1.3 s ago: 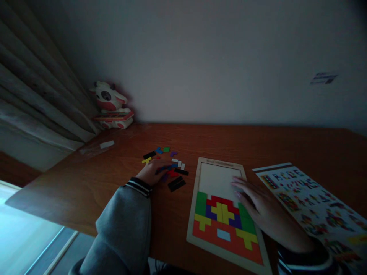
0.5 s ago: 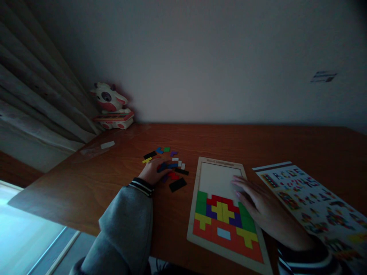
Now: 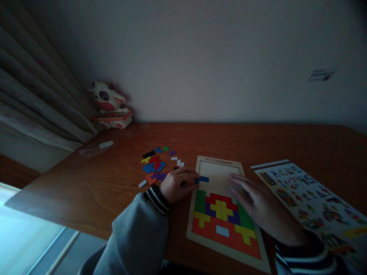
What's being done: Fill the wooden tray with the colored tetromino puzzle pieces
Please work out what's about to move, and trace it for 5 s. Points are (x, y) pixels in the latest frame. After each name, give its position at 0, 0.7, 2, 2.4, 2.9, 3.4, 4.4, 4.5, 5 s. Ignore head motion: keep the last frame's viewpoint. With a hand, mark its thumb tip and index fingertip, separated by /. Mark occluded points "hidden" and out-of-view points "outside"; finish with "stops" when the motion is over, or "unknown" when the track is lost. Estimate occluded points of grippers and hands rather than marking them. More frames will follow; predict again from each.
blue puzzle piece: (202, 180) (216, 188) (201, 185) (203, 188) stops
blue puzzle piece: (149, 170) (149, 170) (149, 170) (149, 170) (149, 170) (149, 170) (198, 169) (211, 175) (245, 180)
left hand: (198, 186)/(200, 177) (210, 196)/(214, 189) (186, 183)/(189, 182) (168, 175)/(170, 175) (153, 171)/(154, 164) (155, 169)/(150, 163) (190, 167)/(191, 169) (203, 173)/(204, 175) (217, 200)/(221, 197)
right hand: (234, 191)/(228, 181) (222, 192)/(216, 188) (205, 183)/(205, 185) (206, 187)/(207, 189) (209, 184)/(208, 183) (240, 176)/(238, 172) (233, 187)/(227, 180) (228, 190)/(222, 182) (250, 179)/(242, 176)

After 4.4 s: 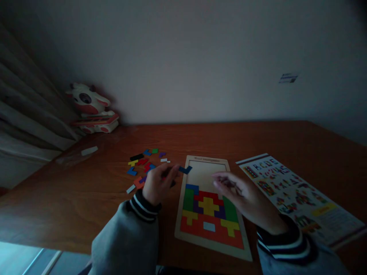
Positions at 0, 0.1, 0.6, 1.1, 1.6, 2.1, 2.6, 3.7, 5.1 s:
blue puzzle piece: (185, 170) (198, 174) (229, 176) (220, 189) (219, 190) (219, 194) stops
left hand: (178, 168)/(179, 170) (190, 173)/(191, 175) (205, 198)/(209, 194) (219, 233)/(221, 209) (220, 235)/(220, 210) (220, 234)/(220, 211) (219, 233)/(220, 210) (208, 211)/(209, 204) (149, 170)/(148, 163)
right hand: (218, 183)/(213, 178) (213, 187)/(209, 180) (233, 174)/(227, 171) (223, 186)/(216, 185) (221, 187)/(214, 187) (221, 192)/(216, 191) (220, 193)/(219, 193) (218, 190)/(218, 192) (220, 189)/(218, 192)

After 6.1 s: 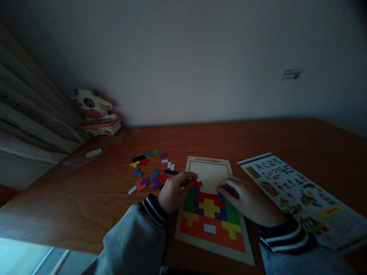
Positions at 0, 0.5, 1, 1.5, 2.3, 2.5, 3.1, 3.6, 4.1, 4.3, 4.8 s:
red puzzle piece: (196, 184) (203, 187) (204, 192) (203, 189) stops
red puzzle piece: (162, 178) (162, 178) (162, 178) (162, 178) (162, 178) (163, 180) (204, 187) (219, 181) (218, 178) (217, 180) (213, 191)
left hand: (193, 185)/(197, 178) (201, 182)/(206, 181) (199, 193)/(211, 190) (182, 184)/(189, 179) (165, 180)/(167, 172) (173, 179)/(176, 177) (202, 189)/(203, 182) (203, 196)/(207, 191) stops
right hand: (221, 189)/(219, 192) (221, 189)/(220, 191) (221, 189)/(219, 191) (221, 190)/(219, 192) (221, 187)/(220, 191) (221, 183)/(220, 186) (210, 186)/(208, 188) (221, 179)/(217, 175) (220, 179)/(215, 177) (220, 181)/(213, 180) (217, 189)/(208, 177)

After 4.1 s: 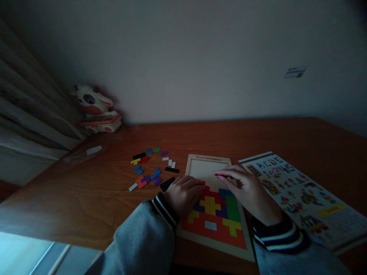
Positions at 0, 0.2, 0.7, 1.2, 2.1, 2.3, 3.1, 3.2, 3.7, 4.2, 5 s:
red puzzle piece: (219, 176) (218, 178) (214, 189) stops
left hand: (202, 192)/(206, 189) (202, 192)/(206, 190) (202, 193)/(206, 189) (201, 193)/(206, 189) (193, 186)/(197, 182) (172, 175)/(177, 170) (157, 183)/(156, 173) (158, 187)/(157, 174) (158, 184)/(162, 181) (151, 179)/(157, 173) (152, 179)/(158, 174)
right hand: (221, 177)/(216, 175) (221, 179)/(214, 177) (218, 186)/(209, 175) (217, 186)/(210, 179) (221, 182)/(218, 179) (226, 181)/(222, 178) (231, 181)/(227, 179) (231, 181)/(227, 179) (229, 182)/(226, 180) stops

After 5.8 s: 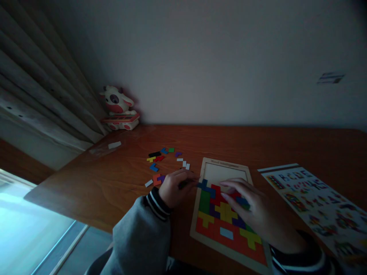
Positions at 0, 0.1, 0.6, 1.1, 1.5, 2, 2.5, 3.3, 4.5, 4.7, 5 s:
blue puzzle piece: (203, 185) (209, 186) (235, 187) (246, 192) (234, 187) (205, 182) (203, 184) stops
blue puzzle piece: (164, 151) (164, 151) (164, 151) (164, 151) (164, 151) (164, 151) (164, 151) (164, 151) (166, 157) (165, 160) (172, 158)
left hand: (196, 182)/(199, 179) (204, 189)/(206, 183) (204, 191)/(208, 186) (201, 197)/(202, 193) (201, 193)/(204, 189) (199, 190)/(201, 185) (199, 189)/(202, 183) (167, 184)/(169, 176) (170, 162)/(168, 156) (170, 162)/(168, 157) (176, 163)/(174, 154)
right hand: (226, 195)/(221, 187) (220, 198)/(214, 188) (239, 190)/(235, 186) (249, 195)/(243, 186) (235, 187)/(231, 180) (207, 182)/(205, 178) (203, 185)/(204, 181) (217, 177)/(215, 175) (226, 173)/(223, 171) (232, 174)/(228, 171) (238, 175)/(235, 171)

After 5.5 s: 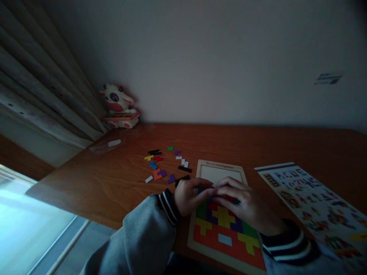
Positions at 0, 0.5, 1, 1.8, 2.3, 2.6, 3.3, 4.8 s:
blue puzzle piece: (213, 188) (246, 184) (246, 194) (243, 192) (241, 190) (241, 189) (252, 185) (246, 190)
left hand: (214, 193)/(215, 187) (205, 197)/(206, 192) (207, 202)/(209, 196) (207, 202)/(210, 196) (207, 202)/(209, 196) (207, 202)/(210, 196) (207, 202)/(210, 196) (207, 199)/(208, 198)
right hand: (217, 199)/(213, 197) (244, 180)/(250, 182) (243, 178)/(247, 181) (239, 188)/(238, 186) (240, 192)/(237, 186) (239, 193)/(239, 187) (246, 187)/(250, 190) (241, 188)/(236, 182)

